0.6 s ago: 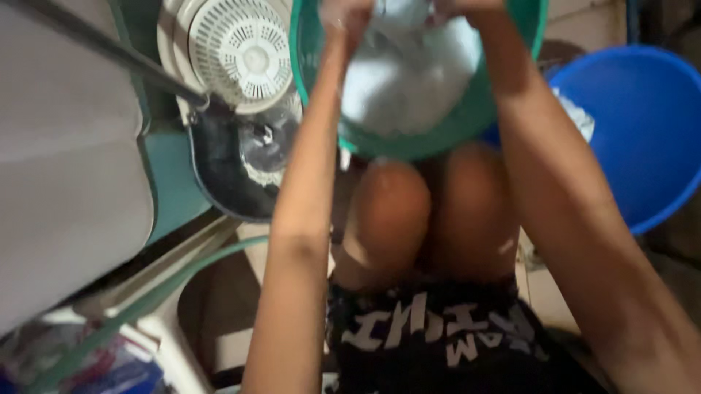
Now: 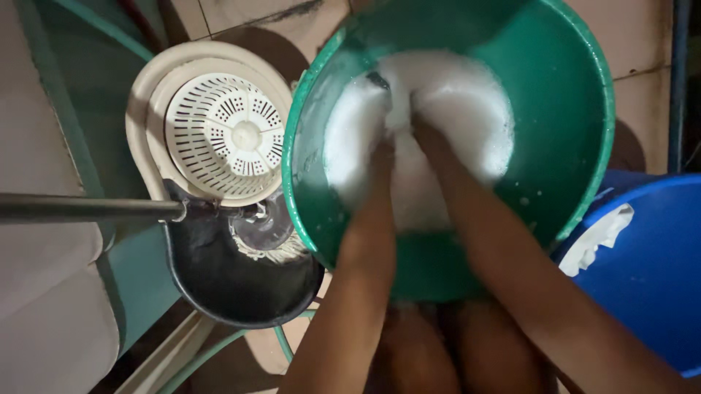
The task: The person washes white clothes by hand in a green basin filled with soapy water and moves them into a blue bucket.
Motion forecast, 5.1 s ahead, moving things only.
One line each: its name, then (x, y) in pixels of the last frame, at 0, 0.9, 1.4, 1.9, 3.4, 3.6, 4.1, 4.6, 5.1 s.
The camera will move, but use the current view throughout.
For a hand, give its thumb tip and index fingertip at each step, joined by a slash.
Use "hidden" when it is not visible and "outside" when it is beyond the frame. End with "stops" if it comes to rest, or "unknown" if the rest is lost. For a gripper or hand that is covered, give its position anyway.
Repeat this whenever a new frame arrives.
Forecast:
wet white garment: (400, 107) (400, 119) (399, 124) (423, 116) (451, 108) (422, 123) (423, 126) (430, 123) (437, 120)
left hand: (391, 146)/(388, 138) (364, 114)/(355, 103) (357, 118)/(355, 87) (394, 77)/(417, 62) (443, 122)/(440, 96) (423, 120)/(422, 101) (404, 145)/(388, 127) (445, 122)/(435, 85) (446, 121)/(440, 90)
right hand: (400, 116)/(403, 111) (431, 87)/(437, 83) (442, 121)/(440, 104) (414, 125)/(422, 111) (426, 88)/(472, 53) (426, 111)/(454, 74) (435, 104)/(439, 81) (413, 109)/(433, 85) (421, 137)/(436, 94)

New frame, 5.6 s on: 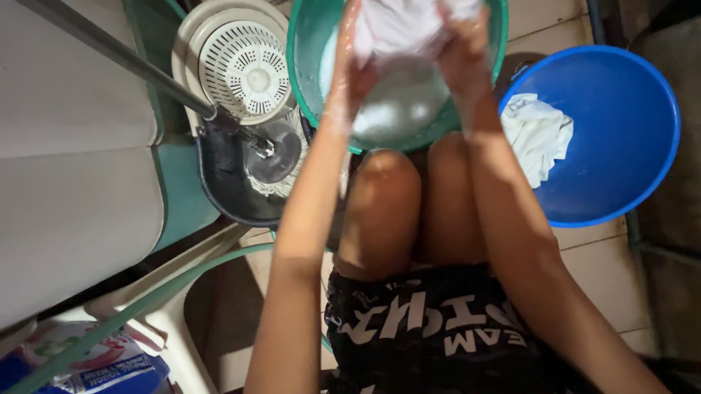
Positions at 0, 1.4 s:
wet white garment: (403, 27) (401, 99)
left hand: (368, 26)/(381, 12) (387, 130)/(390, 122)
right hand: (444, 34)/(436, 23) (434, 118)/(426, 114)

